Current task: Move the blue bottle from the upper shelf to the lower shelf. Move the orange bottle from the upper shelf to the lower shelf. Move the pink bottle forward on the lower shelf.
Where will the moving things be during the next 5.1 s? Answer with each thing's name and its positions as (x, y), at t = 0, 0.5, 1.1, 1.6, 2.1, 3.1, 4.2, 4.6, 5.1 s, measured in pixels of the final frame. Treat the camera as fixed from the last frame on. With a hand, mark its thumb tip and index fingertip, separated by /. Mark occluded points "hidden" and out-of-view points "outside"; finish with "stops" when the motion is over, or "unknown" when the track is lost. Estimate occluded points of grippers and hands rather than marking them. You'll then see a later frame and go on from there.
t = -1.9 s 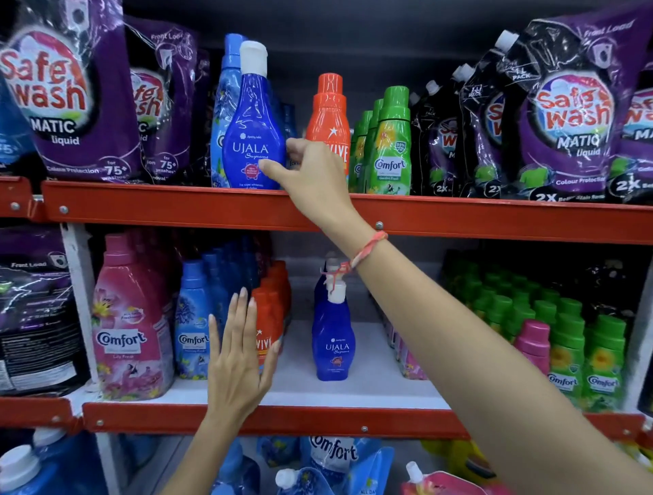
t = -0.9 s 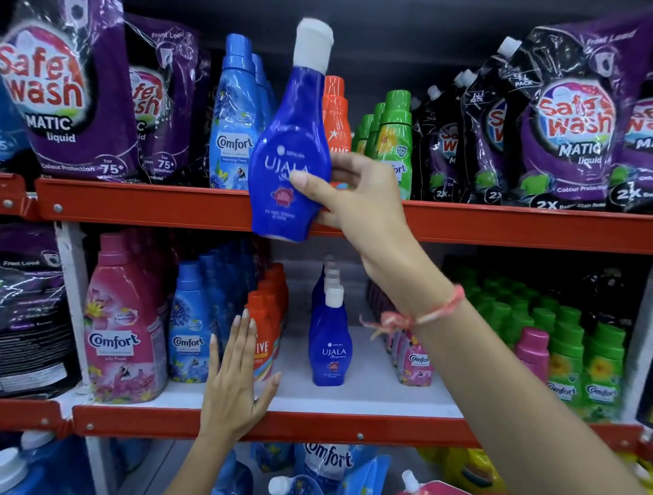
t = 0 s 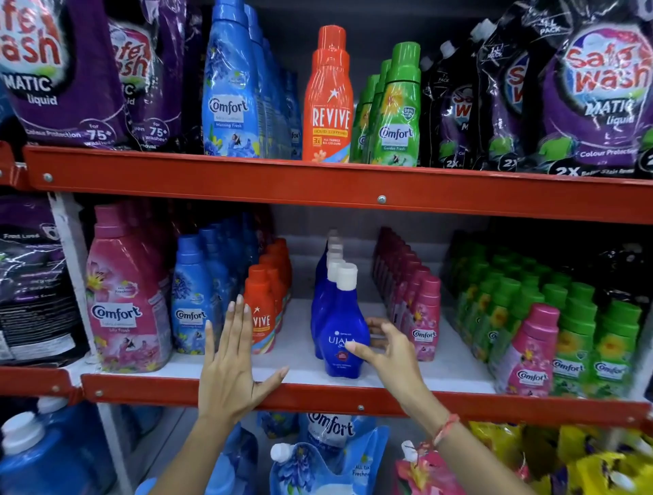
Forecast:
orange Revive bottle: (329, 100) (329, 100) (329, 100) (328, 102) (327, 95) (262, 329) (261, 335) stops
small pink Comfort bottle: (530, 354) (530, 354) (530, 354) (530, 354) (530, 354) (530, 354) (530, 354) (540, 353) (448, 342)
left hand: (286, 358)/(247, 309) (292, 373)/(250, 311) (282, 390)/(229, 313) (278, 390)/(228, 314) (276, 389)/(227, 314) (274, 384)/(226, 314) stops
right hand: (346, 345)/(361, 323) (351, 352)/(368, 324) (351, 135)/(382, 105) (302, 126)/(331, 129) (313, 100)/(325, 112) (250, 347)/(273, 315) (479, 343)/(529, 340) (503, 362)/(555, 356) (422, 342)/(464, 336)

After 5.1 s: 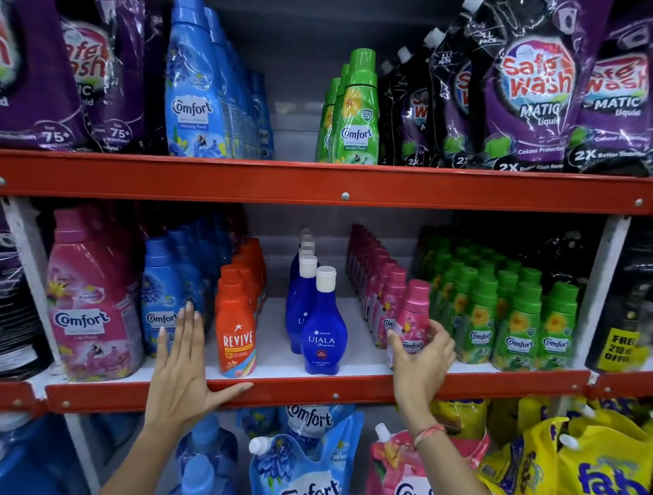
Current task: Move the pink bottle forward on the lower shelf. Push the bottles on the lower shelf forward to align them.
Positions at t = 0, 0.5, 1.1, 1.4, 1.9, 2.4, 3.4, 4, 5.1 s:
dark blue Ujala bottle with white cap: (323, 328) (323, 328) (323, 328) (323, 328) (323, 328) (323, 328) (310, 328) stops
left hand: (250, 379)/(200, 317) (249, 380)/(200, 315) (183, 333)/(220, 332) (177, 336)/(227, 359) (156, 331)/(215, 355) (227, 324)/(260, 331) (270, 320)/(293, 328) (363, 326)/(375, 355) (395, 313)/(398, 313)
right hand: (391, 330)/(429, 322) (382, 333)/(426, 326) (251, 338)/(259, 336) (238, 329)/(238, 358) (230, 337)/(228, 364) (330, 323)/(323, 336) (325, 318)/(324, 338) (434, 330)/(440, 322) (438, 325)/(428, 318)

